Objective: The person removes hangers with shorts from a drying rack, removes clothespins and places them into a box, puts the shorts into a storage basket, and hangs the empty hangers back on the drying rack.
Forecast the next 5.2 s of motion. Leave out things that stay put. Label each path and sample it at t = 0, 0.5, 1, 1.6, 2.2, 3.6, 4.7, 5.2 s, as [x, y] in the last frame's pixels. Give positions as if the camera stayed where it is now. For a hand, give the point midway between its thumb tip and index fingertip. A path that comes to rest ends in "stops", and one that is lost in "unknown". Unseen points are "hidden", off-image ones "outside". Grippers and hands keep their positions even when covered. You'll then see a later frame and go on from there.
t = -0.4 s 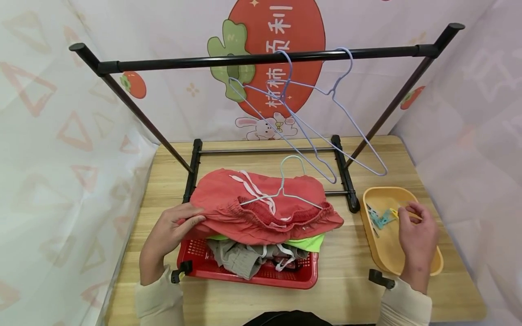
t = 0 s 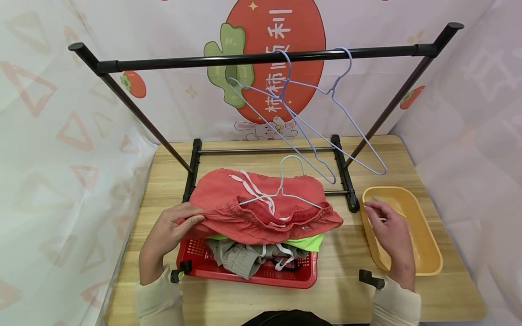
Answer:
mint green hanger: [281, 197] [281, 197] [273, 193] [266, 190] [260, 200] [256, 208] [260, 214] [273, 211]
left hand: [203, 219] [203, 219] [209, 217] [219, 210] [222, 215] [209, 219] [218, 222] [214, 221]
right hand: [368, 207] [333, 211] [333, 209] [331, 203] [325, 205] [329, 217] [321, 218] [333, 214]

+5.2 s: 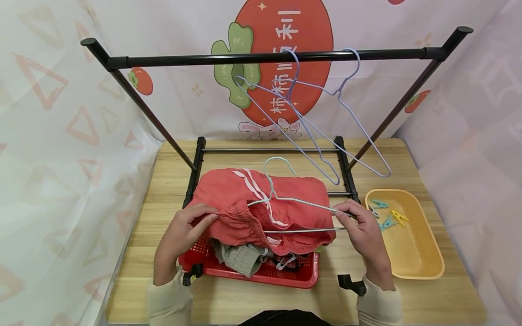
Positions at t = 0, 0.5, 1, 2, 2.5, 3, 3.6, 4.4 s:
mint green hanger: [277, 209] [291, 207] [297, 205] [281, 201] [275, 196] [272, 189] [273, 179] [272, 179]
left hand: [217, 218] [216, 220] [216, 225] [204, 222] [207, 219] [201, 217] [207, 216] [214, 221]
right hand: [336, 214] [354, 213] [364, 210] [372, 204] [376, 198] [370, 200] [293, 218] [269, 216]

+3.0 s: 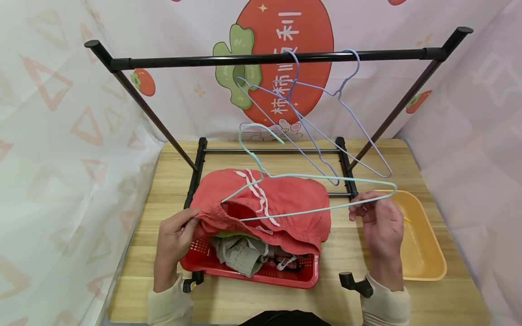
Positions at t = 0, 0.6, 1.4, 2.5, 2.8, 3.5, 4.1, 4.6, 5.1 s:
mint green hanger: [272, 189] [273, 179] [270, 179] [251, 169] [228, 162] [170, 141] [198, 123] [201, 133] [209, 140]
red drawstring shorts: [261, 209] [260, 209] [259, 209] [258, 217] [257, 218] [258, 218] [258, 221] [258, 221] [257, 226]
left hand: [202, 217] [208, 216] [215, 221] [220, 239] [220, 239] [221, 239] [223, 243] [223, 243] [220, 252]
right hand: [370, 200] [293, 218] [270, 216] [270, 207] [248, 203] [189, 187] [211, 160] [214, 166] [217, 175]

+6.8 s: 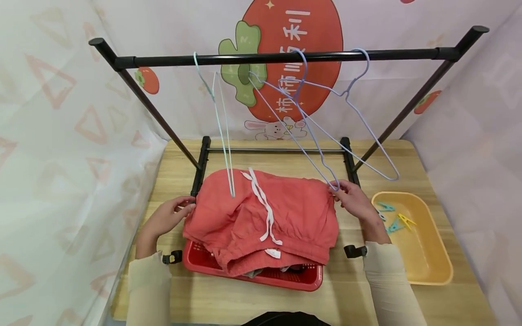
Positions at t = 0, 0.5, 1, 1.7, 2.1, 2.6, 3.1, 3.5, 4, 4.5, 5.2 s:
left hand: [194, 204] [199, 199] [198, 200] [201, 193] [203, 195] [201, 201] [218, 214] [235, 229] [232, 224] [203, 208] [197, 215]
right hand: [330, 188] [322, 187] [317, 191] [315, 185] [314, 179] [302, 203] [293, 229] [294, 226] [310, 204] [327, 221] [327, 217]

